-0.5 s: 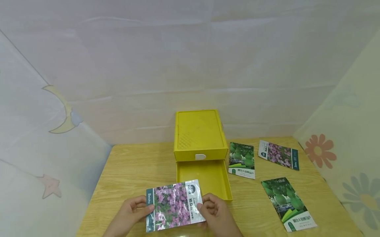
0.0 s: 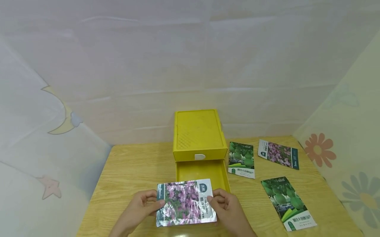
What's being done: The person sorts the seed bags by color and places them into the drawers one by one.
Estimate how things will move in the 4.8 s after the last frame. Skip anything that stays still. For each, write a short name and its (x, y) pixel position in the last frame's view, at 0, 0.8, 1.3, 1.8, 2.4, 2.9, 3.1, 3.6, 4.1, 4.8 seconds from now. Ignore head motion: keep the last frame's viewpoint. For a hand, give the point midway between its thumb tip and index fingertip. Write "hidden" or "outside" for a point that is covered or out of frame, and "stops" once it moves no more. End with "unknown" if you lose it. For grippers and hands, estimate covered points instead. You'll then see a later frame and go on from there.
pink flower seed packet: (186, 203) (200, 189) (202, 182) (202, 176) (201, 172) stops
left hand: (163, 205) (180, 200) (182, 194) (183, 187) (182, 183) (182, 184) (183, 186) (183, 190) (183, 191) (185, 189)
right hand: (212, 199) (225, 186) (226, 185) (227, 180) (227, 177) (226, 176) (226, 176) (227, 177) (228, 178) (237, 175)

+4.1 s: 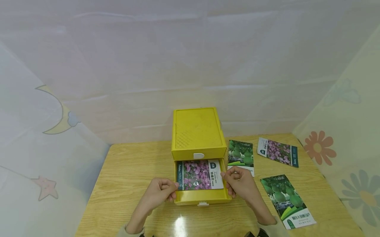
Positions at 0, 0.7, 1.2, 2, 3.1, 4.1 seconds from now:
left hand: (182, 190) (184, 188) (198, 187) (220, 187) (261, 185) (271, 172)
right hand: (227, 177) (237, 174) (250, 170) (276, 162) (294, 163) (300, 160)

